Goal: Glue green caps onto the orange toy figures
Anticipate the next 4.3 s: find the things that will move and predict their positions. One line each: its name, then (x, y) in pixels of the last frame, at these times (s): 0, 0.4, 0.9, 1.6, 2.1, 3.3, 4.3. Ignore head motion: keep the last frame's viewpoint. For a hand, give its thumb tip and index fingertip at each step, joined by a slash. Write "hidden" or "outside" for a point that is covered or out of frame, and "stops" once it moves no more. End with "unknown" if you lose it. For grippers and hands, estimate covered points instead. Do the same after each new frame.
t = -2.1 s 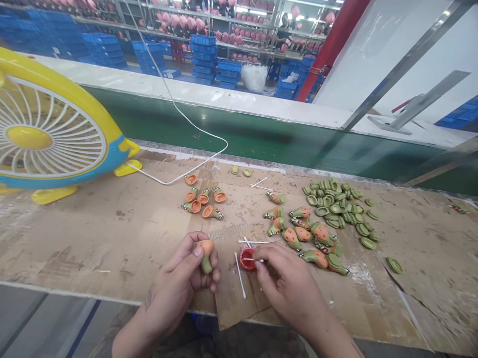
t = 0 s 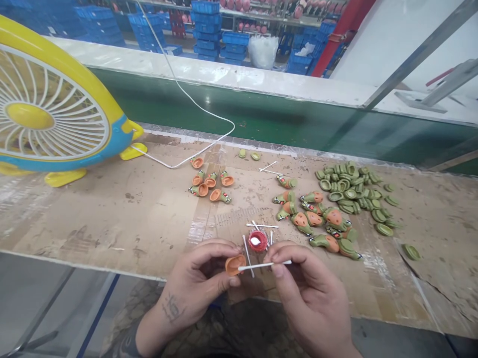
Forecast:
orange and green toy figure: (235, 266) (235, 262) (233, 252) (235, 258) (228, 252) (234, 262) (234, 254)
white cotton swab: (264, 265) (268, 262) (273, 240) (270, 260) (272, 241) (267, 255) (269, 256)
left hand: (242, 279)/(241, 256) (240, 274)/(238, 249) (238, 264)/(238, 239) (238, 263)/(244, 245) (236, 259)/(234, 234) (243, 274)/(244, 257) (228, 248)/(231, 227)
right hand: (275, 262)/(271, 268) (280, 264)/(277, 266) (282, 246)/(279, 245) (281, 260)/(278, 262) (281, 245)/(278, 244) (276, 256)/(272, 259) (281, 254)/(278, 256)

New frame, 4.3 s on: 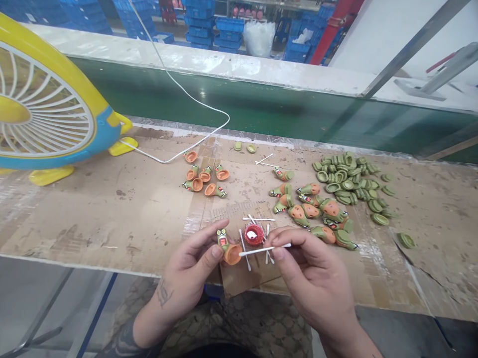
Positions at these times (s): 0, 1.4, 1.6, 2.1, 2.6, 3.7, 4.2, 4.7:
orange and green toy figure: (229, 249) (218, 243) (218, 244) (229, 255) (238, 262) (246, 278) (247, 283) (248, 287)
white cotton swab: (264, 250) (264, 236) stops
green oval cap: hidden (362, 199) (379, 204) (305, 253) (315, 264) (259, 275) (261, 280) (263, 286)
left hand: (222, 243)/(226, 222) (216, 234)/(214, 221) (214, 233)/(212, 222) (227, 247)/(222, 231) (234, 267)/(231, 248) (247, 288)/(246, 280) (244, 294)/(250, 294) (249, 305)/(246, 296)
right hand: (276, 247)/(273, 250) (354, 201)/(352, 194) (365, 206)/(361, 200) (318, 258)/(304, 248) (318, 273)/(318, 253) (269, 284)/(259, 270) (273, 292)/(265, 276) (274, 299)/(265, 279)

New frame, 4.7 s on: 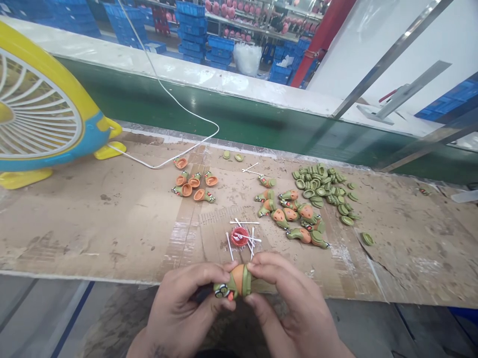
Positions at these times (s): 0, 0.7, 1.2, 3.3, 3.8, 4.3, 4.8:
orange and green toy figure: (233, 283) (219, 273) (224, 269) (139, 282) (140, 262) (254, 200) (259, 194)
green oval cap: (246, 280) (281, 259) (298, 265) (152, 276) (166, 249) (222, 214) (253, 194)
left hand: (234, 301)/(231, 291) (220, 282)/(215, 271) (224, 281)/(221, 270) (159, 277)/(175, 251) (176, 255)/(181, 234) (266, 200)/(263, 186) (216, 183)/(218, 179)
right hand: (256, 292)/(248, 273) (281, 266)/(281, 260) (305, 270)/(291, 259) unknown

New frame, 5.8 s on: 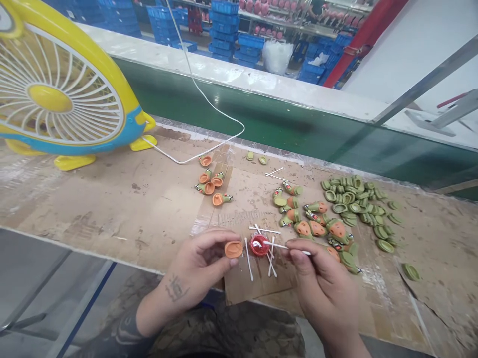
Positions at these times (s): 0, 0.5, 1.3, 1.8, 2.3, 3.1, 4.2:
orange and green toy figure: (233, 250) (238, 259) (236, 252) (240, 255) (236, 253) (237, 258) (232, 247)
white cotton swab: (285, 247) (263, 264) (266, 243) (274, 258) (277, 244) (271, 261) (281, 249)
left hand: (237, 258)/(241, 240) (244, 265)/(252, 251) (238, 259)/(242, 242) (241, 263)/(249, 246) (237, 261)/(245, 240) (235, 269)/(250, 252) (233, 251)/(234, 223)
right hand: (292, 252)/(285, 249) (271, 266)/(264, 271) (270, 243)/(261, 246) (281, 261)/(274, 264) (281, 246)/(273, 252) (277, 260)/(269, 265) (288, 249)/(281, 251)

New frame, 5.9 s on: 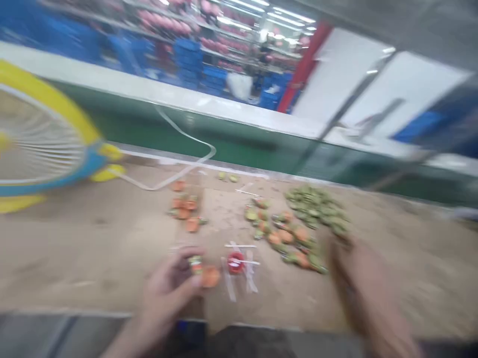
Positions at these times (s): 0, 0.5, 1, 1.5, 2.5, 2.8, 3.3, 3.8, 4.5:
orange and green toy figure: (205, 272) (201, 276) (197, 281) (234, 300) (224, 295) (216, 302) (212, 285) (228, 238) (239, 205)
green oval cap: hidden hidden hidden (261, 303) (229, 300) (211, 304) (207, 286) (229, 237) (244, 205)

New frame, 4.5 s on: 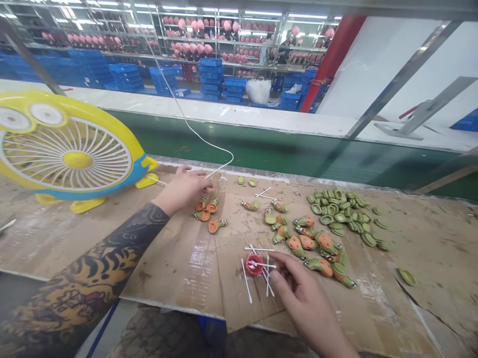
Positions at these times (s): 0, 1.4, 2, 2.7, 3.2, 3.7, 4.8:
orange and green toy figure: hidden (233, 280) (232, 273) (234, 273) (233, 273) (229, 270) (227, 269)
white cotton swab: (264, 265) (255, 277) (267, 262) (260, 274) (266, 272) (264, 266) (268, 261)
left hand: (208, 190)/(211, 193) (236, 283)/(237, 272) (234, 281)/(235, 263) (234, 282)/(236, 264) (230, 277)/(234, 259) (232, 276)/(232, 257) (231, 277)/(234, 261)
right hand: (273, 268)/(266, 257) (261, 276)/(254, 277) (270, 261)/(262, 265) (267, 275)/(259, 278) (273, 270)/(265, 272) (266, 262)/(260, 271) (272, 259)/(266, 265)

